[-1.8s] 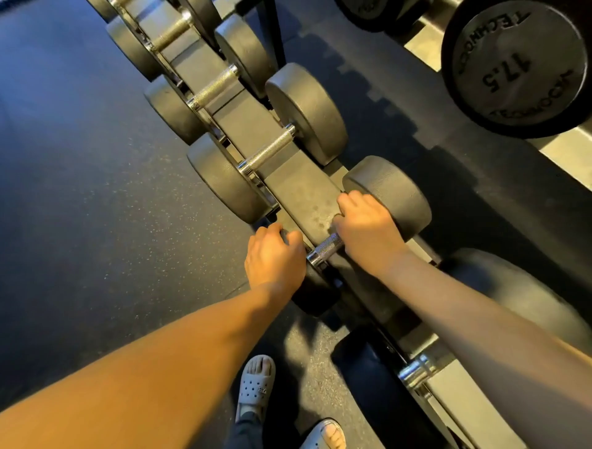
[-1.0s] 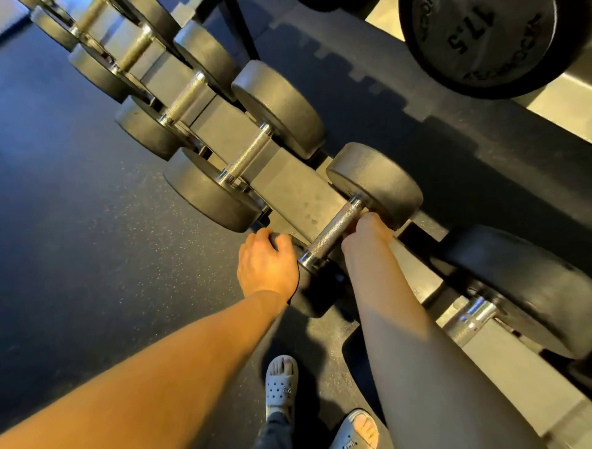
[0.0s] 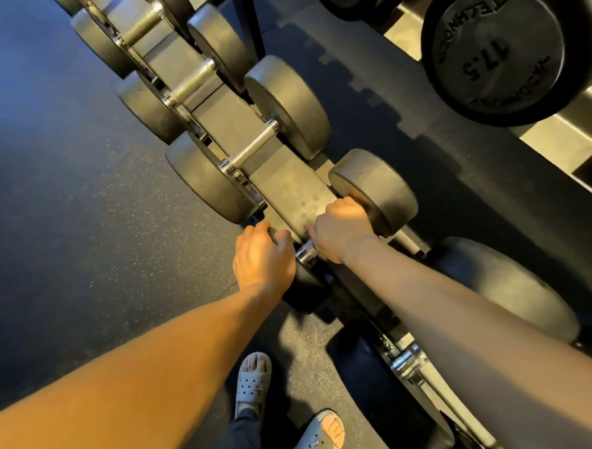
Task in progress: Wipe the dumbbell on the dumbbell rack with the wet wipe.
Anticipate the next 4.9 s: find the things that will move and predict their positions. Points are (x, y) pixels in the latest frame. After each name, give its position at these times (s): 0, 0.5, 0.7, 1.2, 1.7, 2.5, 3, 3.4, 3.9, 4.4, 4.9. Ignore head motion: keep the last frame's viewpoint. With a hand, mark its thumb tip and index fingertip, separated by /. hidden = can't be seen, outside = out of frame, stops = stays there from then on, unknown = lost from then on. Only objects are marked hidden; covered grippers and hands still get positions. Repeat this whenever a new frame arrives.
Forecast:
crumpled white wet wipe: (310, 229) (330, 212) (335, 212) (359, 220) (357, 219) (303, 251) (323, 257) (339, 262) (304, 248) (357, 221) (343, 226)
left hand: (275, 231)/(275, 237) (277, 232)/(279, 241) (279, 231)/(280, 242) (277, 230)/(277, 233) (277, 229)/(276, 231) (273, 227)/(277, 239) (273, 230)/(274, 226) stops
right hand: (314, 226)/(319, 225) (332, 228)/(334, 212) (337, 222)/(337, 213) (356, 229)/(354, 217) (350, 227)/(342, 218) (310, 260)/(299, 259) (292, 242)/(291, 239) (341, 260)/(339, 263) (318, 264)/(310, 249) (351, 217)/(351, 221) (343, 220)/(348, 223)

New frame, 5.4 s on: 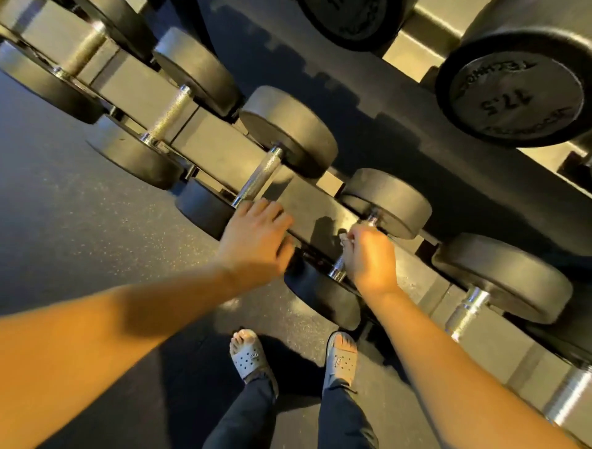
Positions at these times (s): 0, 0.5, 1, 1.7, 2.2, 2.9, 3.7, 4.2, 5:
crumpled white wet wipe: (344, 240) (282, 208) (232, 199) (233, 201) (233, 202) (251, 211) (266, 179) (250, 177) (248, 171)
left hand: (292, 238)/(287, 225) (196, 170)/(188, 178) (189, 174)/(196, 180) (191, 176)/(199, 182) (192, 174)/(202, 183) (191, 176)/(203, 186) (189, 174)/(201, 180) stops
right hand: (343, 237)/(347, 240) (284, 201)/(283, 200) (234, 200)/(231, 199) (228, 198)/(229, 193) (261, 212)/(238, 197) (255, 208)/(250, 206) (271, 162)/(271, 169) (250, 160)/(246, 160) (252, 168)/(249, 167)

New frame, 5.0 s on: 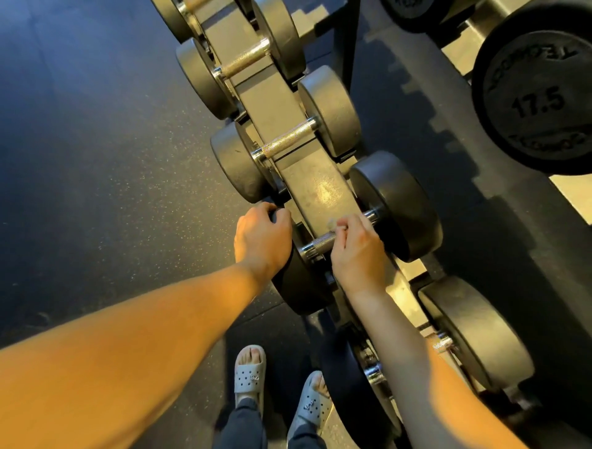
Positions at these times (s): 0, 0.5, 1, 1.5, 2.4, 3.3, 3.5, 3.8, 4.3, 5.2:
crumpled white wet wipe: (334, 225) (316, 243) (315, 246) (305, 239) (303, 241) (355, 235) (359, 226) (366, 217) stops
left hand: (280, 207)/(287, 216) (278, 208)/(286, 215) (278, 210)/(284, 218) (281, 207)/(286, 215) (281, 209)/(286, 219) (349, 213)/(353, 215) (333, 197)/(337, 195) (350, 196)/(353, 189) (361, 205)/(368, 216) (364, 202)/(368, 224)
right hand: (340, 225)/(337, 221) (322, 247)/(318, 246) (321, 237)/(319, 235) (305, 238)/(304, 243) (312, 240)/(312, 238) (358, 236)/(361, 213) (378, 246)/(377, 238) (423, 164)/(420, 182) (386, 150)/(389, 153) (387, 153)/(389, 153)

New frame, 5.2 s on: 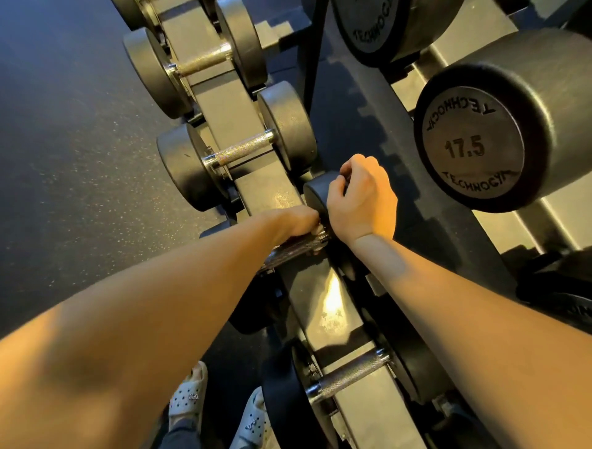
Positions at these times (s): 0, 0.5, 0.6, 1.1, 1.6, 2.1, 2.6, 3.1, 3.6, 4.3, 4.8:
crumpled white wet wipe: (319, 231) (311, 225) (300, 210) (325, 241) (312, 219) (312, 228) (325, 240) (310, 243) (301, 245) (310, 223) (279, 237)
left hand: (316, 219)/(319, 241) (307, 222)/(303, 228) (292, 204)/(289, 212) (322, 239)/(318, 230) (308, 218)/(306, 216) (309, 226)/(309, 238) (325, 239)/(323, 225) (309, 240)/(308, 229) (302, 246)/(291, 240) (304, 222)/(310, 224) (273, 235)/(276, 235)

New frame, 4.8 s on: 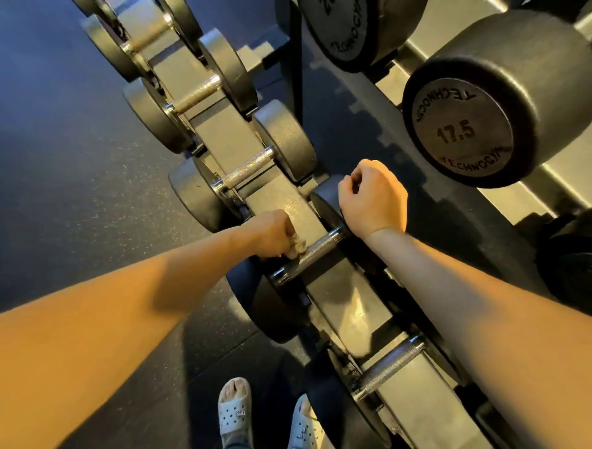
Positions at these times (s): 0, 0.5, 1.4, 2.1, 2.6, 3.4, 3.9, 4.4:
crumpled white wet wipe: (296, 245) (325, 251) (324, 258) (341, 243) (338, 247) (297, 276) (272, 250) (238, 205)
left hand: (290, 245)/(292, 244) (315, 241)/(321, 250) (260, 245)/(259, 238) (261, 249)/(263, 246) (261, 249)/(261, 245) (265, 251)/(262, 252) (263, 241)/(269, 220) (223, 197)/(224, 200)
right hand: (345, 173)/(348, 184) (333, 263)/(325, 261) (320, 261)/(314, 257) (339, 240)/(325, 248) (332, 248)/(321, 250) (298, 282)/(289, 290) (273, 249)/(264, 247) (250, 196)/(246, 200)

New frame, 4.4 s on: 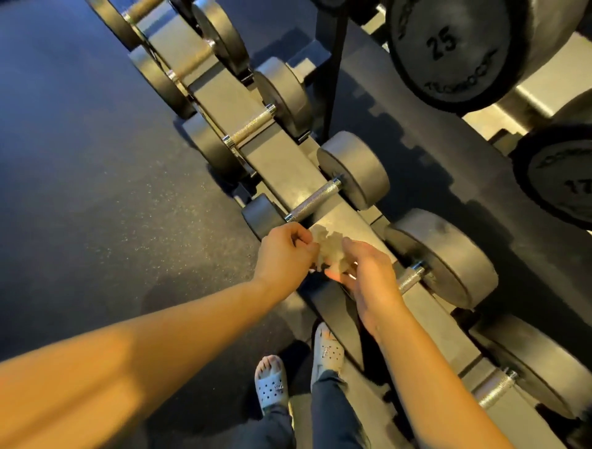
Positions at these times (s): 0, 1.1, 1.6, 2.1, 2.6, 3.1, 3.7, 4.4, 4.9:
crumpled white wet wipe: (329, 250) hidden (325, 226) (299, 228) (299, 211) (286, 211) (307, 205) (331, 198) (338, 201)
left hand: (313, 243)/(315, 246) (258, 193)/(259, 196) stops
right hand: (343, 242)/(335, 243) (284, 207)/(289, 213) (317, 222)/(317, 223) (305, 228)/(298, 224) (300, 210)/(295, 205) (292, 213)/(290, 212) (311, 200)/(309, 192) (333, 191)/(327, 190) (341, 198)/(343, 193)

